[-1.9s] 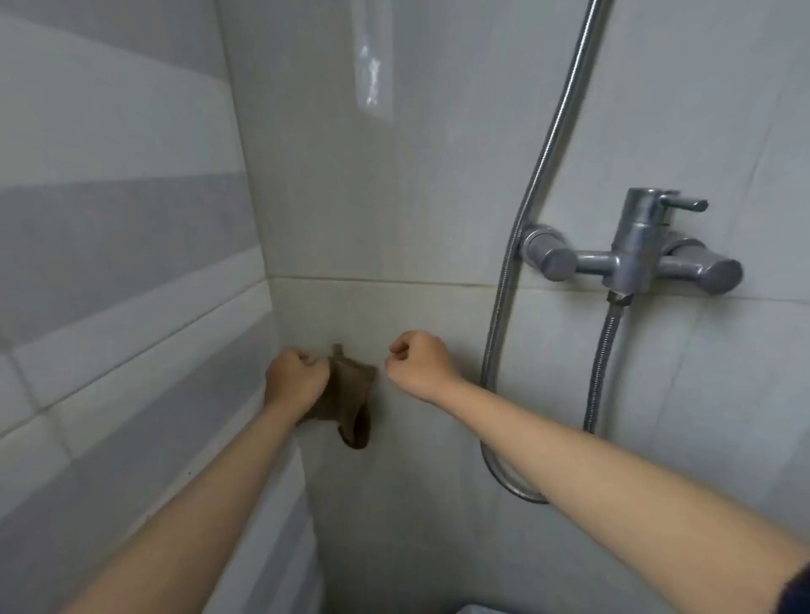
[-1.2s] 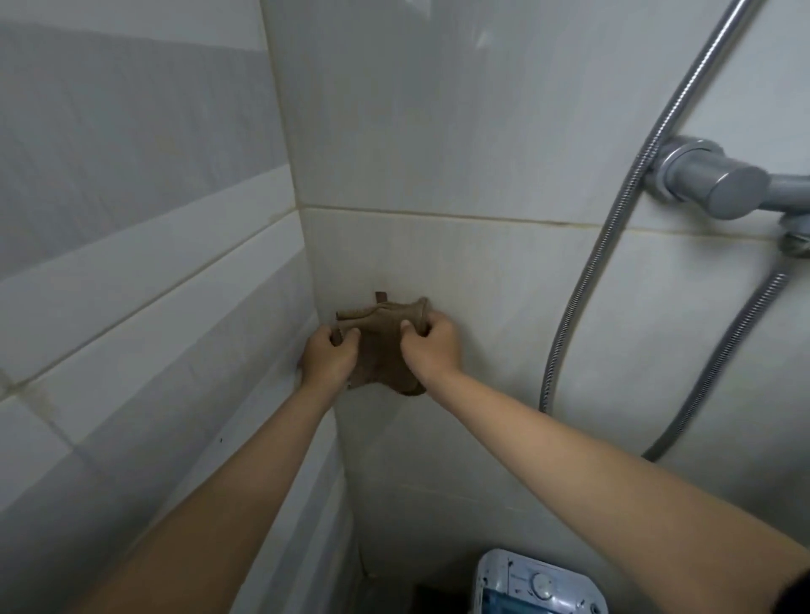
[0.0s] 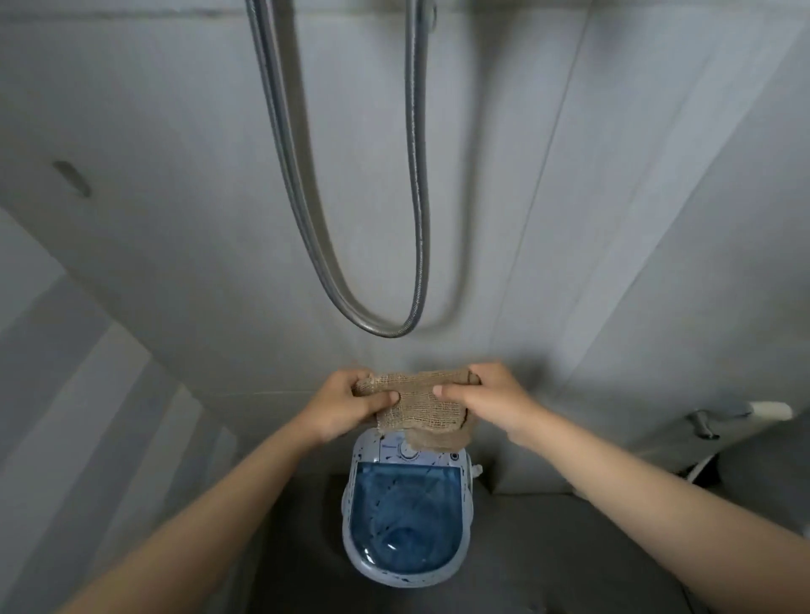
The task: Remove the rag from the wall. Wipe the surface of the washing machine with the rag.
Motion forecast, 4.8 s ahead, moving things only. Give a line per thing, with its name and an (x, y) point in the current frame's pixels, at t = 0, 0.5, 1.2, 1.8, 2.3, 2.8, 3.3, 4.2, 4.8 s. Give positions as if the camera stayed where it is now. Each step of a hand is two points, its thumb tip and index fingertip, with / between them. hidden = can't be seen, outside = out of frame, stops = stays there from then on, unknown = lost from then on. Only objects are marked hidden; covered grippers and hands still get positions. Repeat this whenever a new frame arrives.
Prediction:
brown rag: (421, 408) (425, 428) (412, 465) (367, 437) (349, 466) (350, 537) (372, 572) (445, 551) (457, 449)
left hand: (395, 401)/(388, 401) (412, 436)/(427, 437) (381, 481)/(385, 459) (356, 577)/(350, 490) (363, 568)/(351, 489) (361, 573)/(350, 493) (363, 569)/(349, 489) (375, 577)/(350, 489) (375, 578)/(349, 489)
right hand: (433, 393)/(443, 395) (428, 405)/(421, 410) (414, 454)/(413, 456) (376, 445)/(374, 432) (361, 470)/(348, 461) (359, 539)/(339, 527) (384, 569)/(361, 562) (464, 555)/(437, 547) (465, 459)/(452, 439)

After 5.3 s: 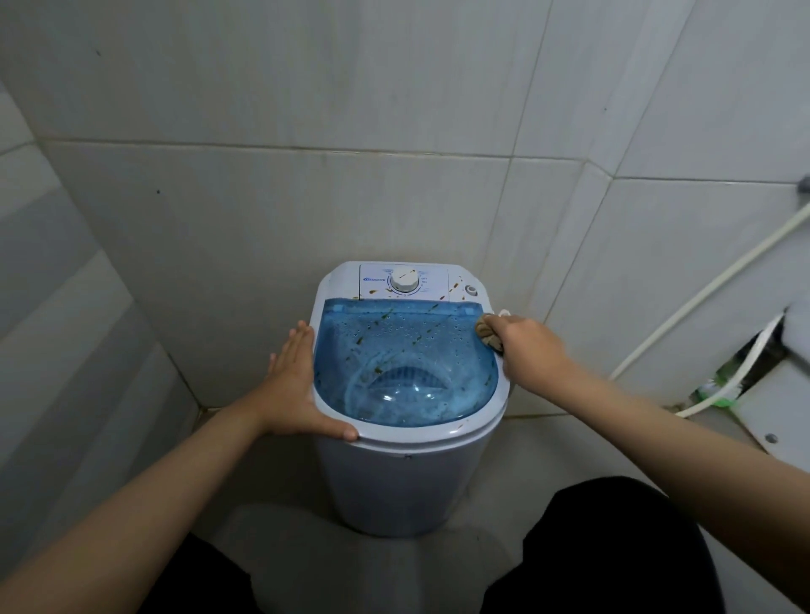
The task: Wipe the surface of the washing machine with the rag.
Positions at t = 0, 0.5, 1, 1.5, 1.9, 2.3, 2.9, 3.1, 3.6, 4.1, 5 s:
brown rag: (490, 333) (484, 385) (409, 343) (337, 303) (325, 350) (340, 389) (395, 398) (385, 296) (348, 274) (369, 306) (411, 294)
left hand: (360, 435)/(314, 318) (359, 436)/(317, 319) (361, 437)/(314, 319) (361, 431)/(313, 318) (358, 430)/(308, 320) (358, 433)/(307, 323) (359, 435)/(309, 321) (360, 433)/(326, 311) (358, 432)/(329, 311) (360, 434)/(329, 313) (366, 421)/(336, 302)
right hand: (504, 347)/(483, 325) (512, 401)/(497, 362) (450, 491)/(451, 453) (370, 298)/(334, 292) (339, 339)/(317, 335) (359, 393)/(329, 394) (418, 382)/(386, 402) (411, 293)/(373, 303) (365, 277)/(349, 266) (386, 299)/(360, 306) (431, 288)/(409, 288)

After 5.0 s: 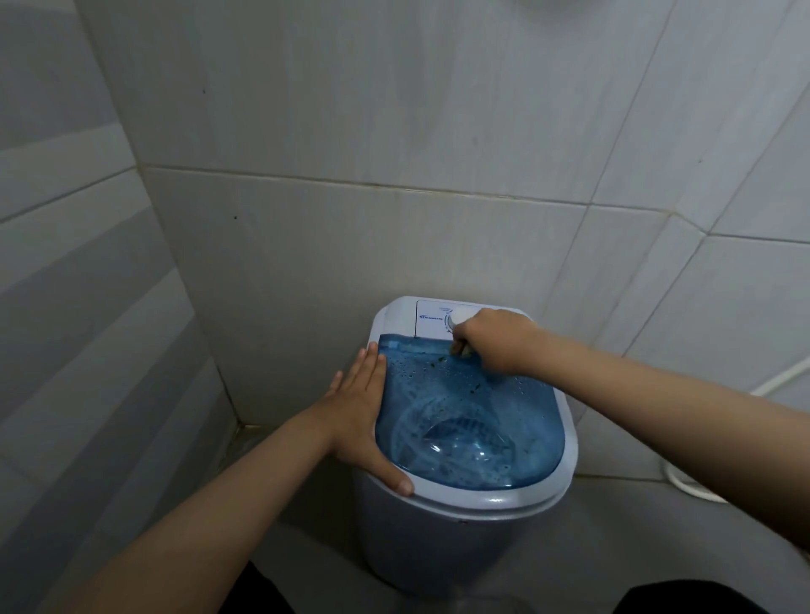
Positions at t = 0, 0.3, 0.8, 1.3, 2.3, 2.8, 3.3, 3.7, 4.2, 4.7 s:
brown rag: (463, 347) (392, 356) (486, 334) (495, 338) (502, 407) (505, 493) (461, 350) (475, 435) (417, 345) (435, 365)
left hand: (413, 489)/(386, 351) (406, 501)/(378, 360) stops
right hand: (486, 343)/(461, 340) (409, 348)/(391, 343) (505, 331)/(475, 334) (509, 339)/(498, 330) (525, 416)/(501, 397) (543, 497)/(493, 481) (484, 362)/(462, 344) (504, 439)/(474, 417) (448, 343)/(412, 336) (459, 372)/(429, 345)

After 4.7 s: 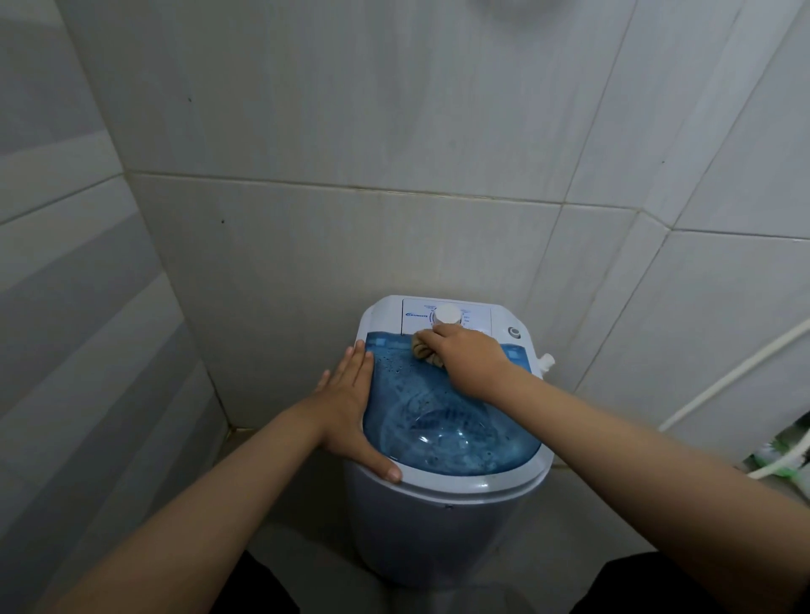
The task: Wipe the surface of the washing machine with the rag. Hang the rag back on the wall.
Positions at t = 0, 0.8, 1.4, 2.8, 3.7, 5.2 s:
brown rag: (428, 351) (432, 365) (401, 380) (486, 414) (512, 456) (497, 301)
left hand: (402, 476)/(374, 348) (403, 477)/(374, 348) (400, 475)/(371, 348) (400, 477)/(371, 348) (401, 478)/(372, 350) (477, 287)/(470, 277)
right hand: (451, 357)/(421, 332) (461, 368)/(417, 366) (419, 385)/(387, 354) (468, 408)/(477, 415) (542, 446)/(486, 444) (496, 287)/(500, 275)

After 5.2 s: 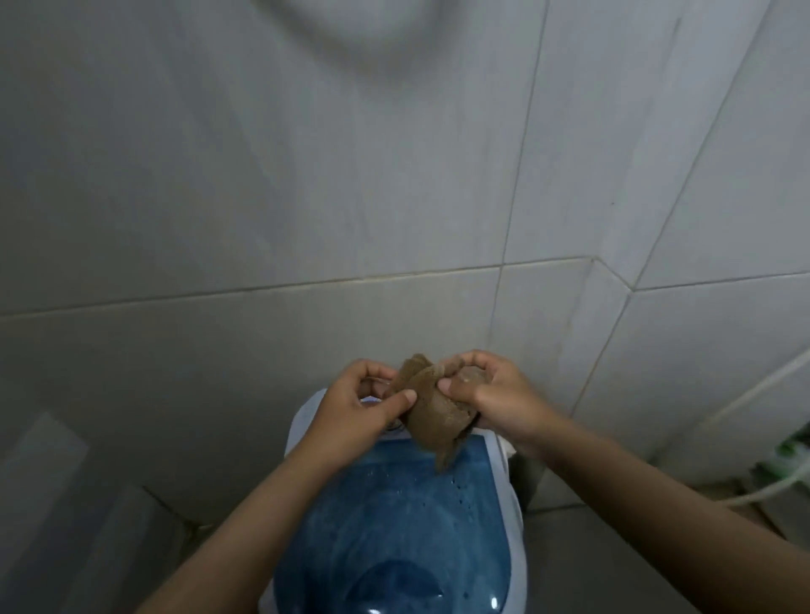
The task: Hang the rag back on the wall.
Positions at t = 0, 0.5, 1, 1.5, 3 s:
brown rag: (437, 408) outside hidden hidden hidden
left hand: (410, 393)/(400, 381) outside unknown

